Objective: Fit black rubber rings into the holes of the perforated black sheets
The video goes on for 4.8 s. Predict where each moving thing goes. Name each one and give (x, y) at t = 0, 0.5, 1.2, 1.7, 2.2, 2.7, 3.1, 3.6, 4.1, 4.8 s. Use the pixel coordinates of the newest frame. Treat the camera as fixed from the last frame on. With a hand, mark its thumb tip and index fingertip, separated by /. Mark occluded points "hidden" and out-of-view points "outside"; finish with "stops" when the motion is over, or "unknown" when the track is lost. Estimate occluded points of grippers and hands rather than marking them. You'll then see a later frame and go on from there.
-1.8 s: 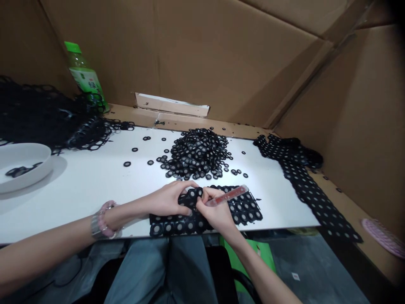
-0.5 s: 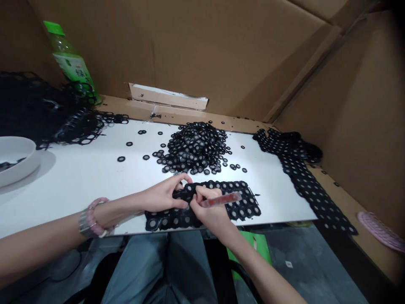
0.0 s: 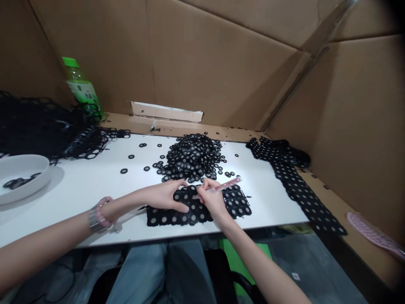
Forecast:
black perforated rubber sheet: (197, 206) (198, 206) (197, 202) (197, 203) (188, 223) (188, 219) (188, 220) (188, 220) (186, 217) (185, 218)
pink pen-style craft knife: (221, 187) (224, 190) (217, 198) (211, 204) (221, 208) (209, 184) (206, 185) (210, 184) (212, 190) (205, 197)
left hand: (188, 210)/(189, 188) (184, 214)/(180, 208) (182, 216)/(185, 196) (181, 215)/(185, 199) (184, 222)/(179, 222) (180, 204)/(173, 207) (178, 203)/(173, 207) (181, 200)/(176, 206) (178, 208)/(176, 200) (177, 206)/(177, 199)
right hand: (198, 188)/(208, 193) (200, 187)/(210, 193) (193, 205)/(201, 210) (187, 207)/(197, 215) (195, 213)/(210, 215) (187, 182)/(197, 189) (187, 194)/(194, 196) (188, 191)/(196, 194) (188, 196)/(198, 202) (182, 199)/(193, 206)

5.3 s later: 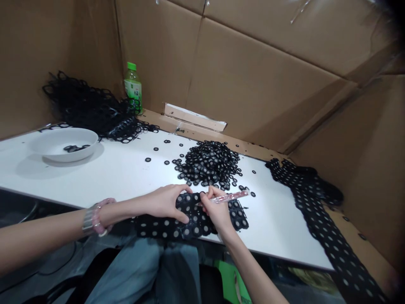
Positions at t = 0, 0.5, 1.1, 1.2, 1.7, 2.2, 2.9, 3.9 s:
black perforated rubber sheet: (192, 216) (191, 214) (190, 213) (190, 214) (192, 206) (193, 204) (196, 204) (191, 203)
left hand: (188, 220)/(193, 194) (186, 212)/(191, 193) (184, 212)/(191, 193) (184, 212)/(191, 193) (188, 199)/(193, 186) (184, 223)/(183, 217) (184, 223)/(180, 217) (184, 212)/(180, 216)
right hand: (201, 192)/(210, 203) (197, 202)/(206, 210) (196, 203)/(206, 211) (196, 203)/(205, 211) (199, 194)/(208, 202) (204, 191)/(214, 202) (213, 187)/(222, 201) (199, 204)/(207, 210)

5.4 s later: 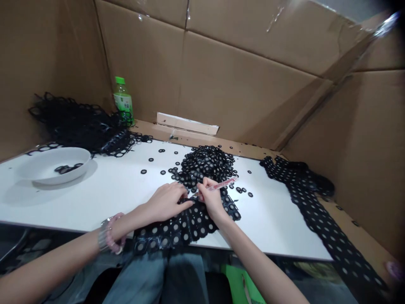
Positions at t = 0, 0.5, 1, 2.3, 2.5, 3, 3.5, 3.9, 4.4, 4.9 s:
black perforated rubber sheet: (187, 220) (186, 223) (186, 225) (185, 222) (184, 223) (188, 222) (188, 223) (186, 222) (186, 206) (183, 206)
pink pen-style craft knife: (218, 186) (217, 189) (213, 191) (214, 200) (218, 196) (224, 199) (219, 200) (218, 207) (227, 194) (222, 198)
left hand: (191, 199)/(184, 199) (189, 200)/(184, 205) (188, 200)/(187, 205) (189, 209)/(188, 201) (190, 209)/(190, 200) (188, 220)/(193, 195) (189, 219)/(193, 199) (189, 215)/(192, 198) (190, 218)/(189, 202) (181, 213)/(181, 217)
right hand: (198, 185)/(208, 191) (197, 192)/(204, 196) (194, 195)/(201, 200) (196, 203)/(202, 209) (197, 201)/(205, 206) (201, 202)/(210, 209) (198, 207)/(207, 213) (197, 208)/(206, 214) (203, 191)/(212, 199) (198, 201)/(206, 207)

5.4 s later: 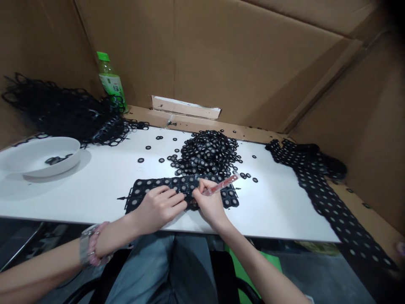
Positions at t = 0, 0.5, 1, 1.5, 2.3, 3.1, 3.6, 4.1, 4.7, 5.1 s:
black perforated rubber sheet: (183, 193) (183, 193) (181, 208) (181, 216) (180, 214) (178, 213) (178, 215) stops
pink pen-style craft knife: (220, 186) (213, 191) (228, 197) (223, 188) (216, 176) (209, 179) (218, 178) (212, 181) (219, 177) (222, 185)
left hand: (182, 201)/(181, 207) (183, 203)/(182, 207) (190, 220)/(181, 214) (188, 194)/(176, 200) (185, 192)/(176, 198) (186, 189)/(179, 198) (187, 201)/(173, 203) (187, 200)/(180, 202) (193, 211)/(192, 202) (189, 210)/(193, 196)
right hand: (197, 192)/(206, 196) (193, 197)/(201, 202) (201, 201)/(214, 205) unknown

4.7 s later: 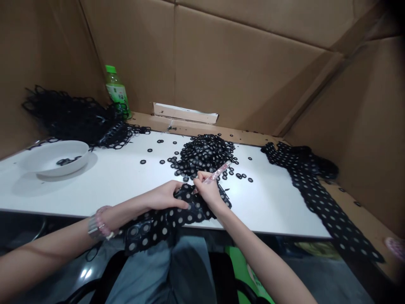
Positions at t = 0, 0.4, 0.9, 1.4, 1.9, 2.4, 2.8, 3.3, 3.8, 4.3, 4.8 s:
black perforated rubber sheet: (178, 214) (179, 213) (178, 213) (179, 206) (177, 202) (177, 201) (178, 200) (178, 201) (177, 210) stops
pink pen-style craft knife: (215, 176) (217, 183) (210, 189) (220, 183) (221, 190) (218, 189) (217, 188) (220, 188) (229, 186) (215, 174) (212, 175)
left hand: (191, 206)/(190, 199) (187, 205)/(191, 193) (186, 206)/(189, 196) (185, 197)/(185, 181) (182, 215)/(180, 217) (184, 208)/(180, 214) (184, 209)/(181, 214) (183, 215)/(180, 216) (191, 187)/(184, 188) (189, 184)/(181, 192) (188, 184)/(184, 191)
right hand: (195, 181)/(205, 186) (195, 191)/(204, 196) (191, 196)/(200, 201) (199, 182)/(208, 189) (196, 189)/(207, 198) (196, 195)/(206, 200) (195, 197)/(204, 201) (195, 195)/(205, 201) (205, 179)/(216, 189) (198, 177)/(205, 182) (195, 179)/(202, 183)

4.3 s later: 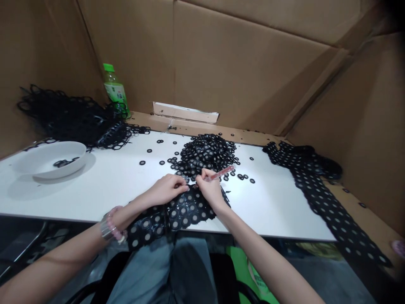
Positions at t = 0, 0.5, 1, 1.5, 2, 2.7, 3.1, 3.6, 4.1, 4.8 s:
black perforated rubber sheet: (177, 212) (178, 212) (177, 212) (177, 213) (177, 214) (179, 212) (178, 210) (178, 210) (179, 211) (171, 194)
pink pen-style craft knife: (216, 176) (213, 176) (223, 176) (219, 182) (216, 187) (227, 181) (226, 183) (221, 185) (216, 189) (218, 173)
left hand: (190, 186)/(182, 194) (189, 186)/(184, 193) (192, 195)/(177, 194) (191, 194)/(180, 199) (190, 193)/(180, 198) (186, 203)/(184, 199) (193, 202)/(183, 196) (189, 202)/(189, 192) (188, 200)/(189, 193) (184, 186)/(180, 180)
right hand: (199, 178)/(206, 184) (196, 180)/(203, 185) (202, 175)/(210, 182) (198, 186)/(206, 191) (196, 186)/(203, 193) (203, 176)/(212, 187) (200, 186)/(209, 192) (199, 189)/(207, 194) (197, 190)/(205, 196) (195, 172)/(203, 179)

